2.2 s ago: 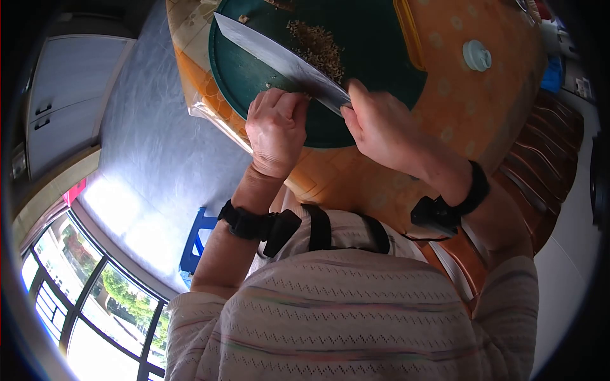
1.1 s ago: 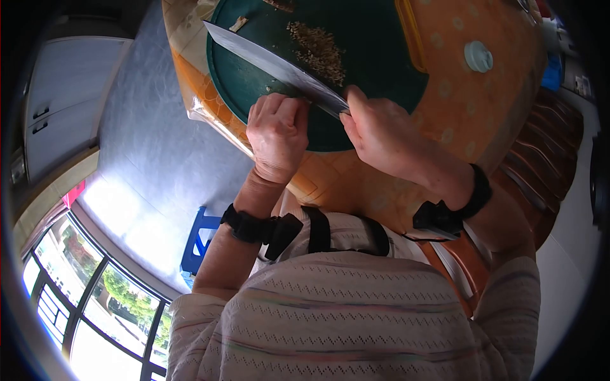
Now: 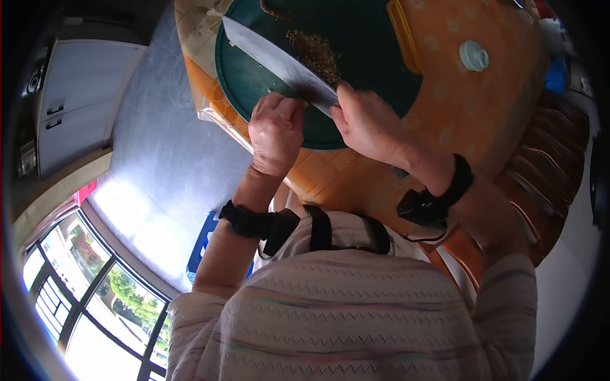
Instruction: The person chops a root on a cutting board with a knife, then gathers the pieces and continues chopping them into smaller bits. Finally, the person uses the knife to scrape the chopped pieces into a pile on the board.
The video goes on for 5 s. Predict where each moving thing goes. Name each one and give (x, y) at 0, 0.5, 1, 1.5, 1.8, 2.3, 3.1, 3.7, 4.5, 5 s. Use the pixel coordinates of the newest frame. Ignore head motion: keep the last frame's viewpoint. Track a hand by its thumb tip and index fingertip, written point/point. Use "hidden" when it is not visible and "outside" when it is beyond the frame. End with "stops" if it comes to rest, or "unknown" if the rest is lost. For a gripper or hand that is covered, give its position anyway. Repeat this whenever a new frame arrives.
large steel cleaver: (283, 65) (269, 79) (276, 72) (270, 75) (275, 71) (267, 79) (274, 75) (278, 70) (282, 64) (274, 78)
right hand: (335, 109)/(345, 106) (336, 124)/(333, 111) (338, 118)/(341, 111) (332, 122)/(336, 113) (330, 112)/(339, 107) (334, 123)/(333, 111) (334, 117)/(338, 111) (333, 115)/(341, 111) (339, 110)/(348, 107) (338, 117)/(342, 111)

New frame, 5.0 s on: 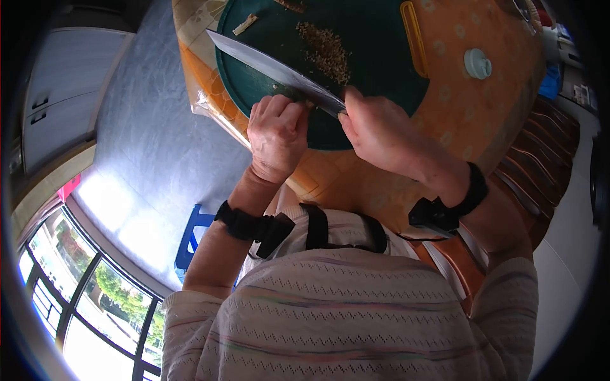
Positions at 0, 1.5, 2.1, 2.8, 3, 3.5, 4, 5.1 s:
right hand: (347, 118)/(352, 112) (335, 112)/(344, 108) (341, 118)/(348, 115) (339, 118)/(343, 110) (340, 117)/(345, 112) (334, 118)/(343, 113) (341, 120)/(343, 113) (333, 117)/(343, 112)

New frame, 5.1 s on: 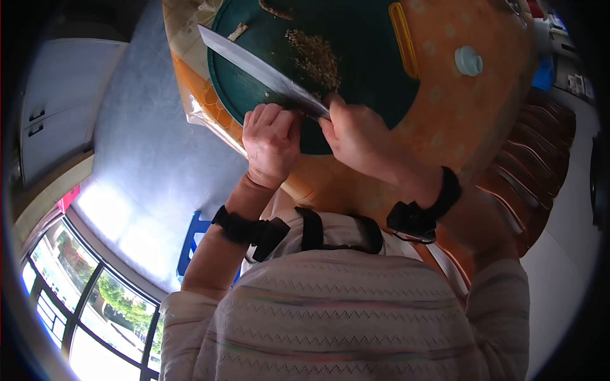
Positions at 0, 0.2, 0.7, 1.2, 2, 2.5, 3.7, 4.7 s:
large steel cleaver: (268, 74) (271, 73) (272, 77) (272, 77) (269, 80) (314, 56) (297, 74) (274, 78)
right hand: (324, 121)/(333, 116) (329, 119)/(337, 115) (331, 121)/(340, 118) (334, 119)/(341, 116) (331, 130)/(335, 122) (354, 106)/(369, 105) (345, 116)/(357, 112) (335, 125)/(342, 118)

